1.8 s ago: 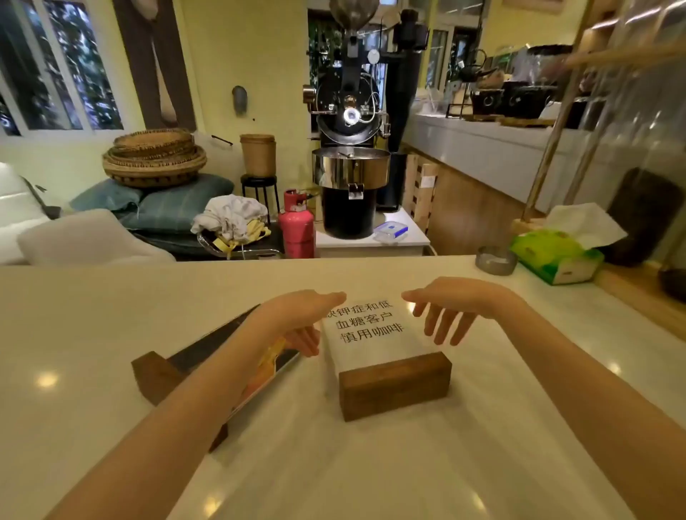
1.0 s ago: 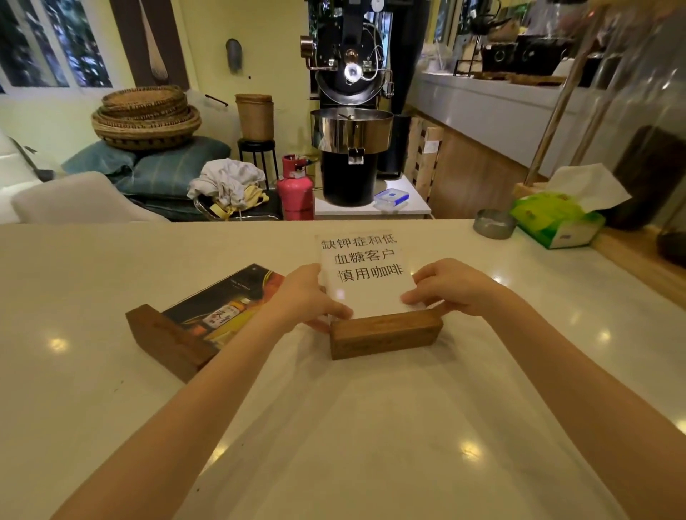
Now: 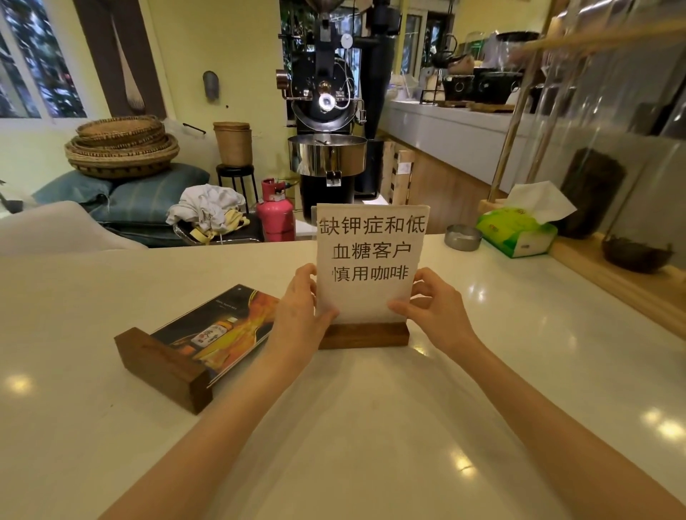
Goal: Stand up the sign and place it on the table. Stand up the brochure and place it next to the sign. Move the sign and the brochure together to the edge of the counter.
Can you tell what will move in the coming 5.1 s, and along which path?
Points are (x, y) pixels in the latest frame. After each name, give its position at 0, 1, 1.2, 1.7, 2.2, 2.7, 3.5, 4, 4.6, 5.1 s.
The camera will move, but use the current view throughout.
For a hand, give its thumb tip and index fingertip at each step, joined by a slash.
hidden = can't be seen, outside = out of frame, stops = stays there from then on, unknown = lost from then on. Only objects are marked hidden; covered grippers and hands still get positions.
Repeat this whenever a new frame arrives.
white text sign with wooden base: (368, 277) (371, 277) (371, 277) (371, 277) (371, 277) (371, 277) (369, 278) (381, 278) (502, 284) (596, 273)
black and orange brochure with wooden base: (206, 341) (217, 335) (219, 337) (232, 296) (253, 281) (250, 285) (253, 285) (261, 283) (383, 263) (485, 246)
left hand: (336, 304)/(319, 265) (196, 315)/(192, 302) (192, 323)/(191, 311) (201, 299)/(197, 273) (230, 296)/(213, 260) (232, 300)/(209, 263) (236, 303)/(208, 263) (246, 296)/(220, 259) (373, 273)/(353, 239) (478, 253)/(459, 225)
right hand: (389, 301)/(400, 282) (237, 342)/(244, 355) (216, 354)/(232, 348) (239, 323)/(262, 295) (269, 316)/(284, 281) (269, 321)/(282, 286) (392, 298)/(399, 277) (401, 299)/(396, 276) (528, 311)/(521, 287) (620, 296)/(618, 283)

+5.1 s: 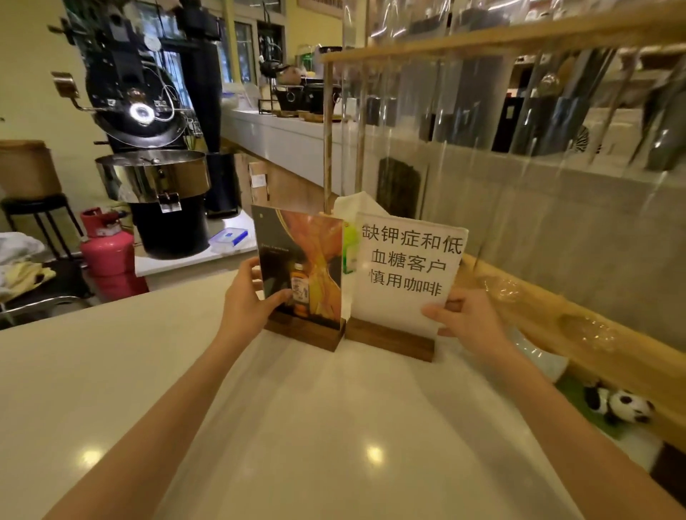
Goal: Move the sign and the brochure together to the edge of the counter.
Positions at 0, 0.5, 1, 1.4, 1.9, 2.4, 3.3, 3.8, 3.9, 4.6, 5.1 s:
white text sign with wooden base: (402, 287) (445, 272) (465, 269) stops
black and orange brochure with wooden base: (302, 277) (363, 247) (391, 239) (400, 237) (400, 237) (402, 235) (402, 233) (405, 231) stops
left hand: (292, 289)/(268, 260) (353, 258)/(334, 232) (380, 252)/(369, 225) (387, 247)/(379, 223) (390, 248)/(378, 223) (414, 292)/(398, 251) (401, 287)/(389, 272) (403, 287)/(390, 268) (403, 287)/(390, 269) (427, 293)/(425, 293) (427, 292)/(423, 296)
right hand: (422, 309)/(420, 294) (461, 292)/(461, 280) (479, 289)/(482, 281) (479, 290)/(482, 285) (479, 290)/(484, 285) (494, 208)/(504, 185) (420, 192)/(420, 198) (422, 190)/(420, 194) (423, 190)/(420, 194) (469, 220)/(473, 218) (470, 218)/(474, 216)

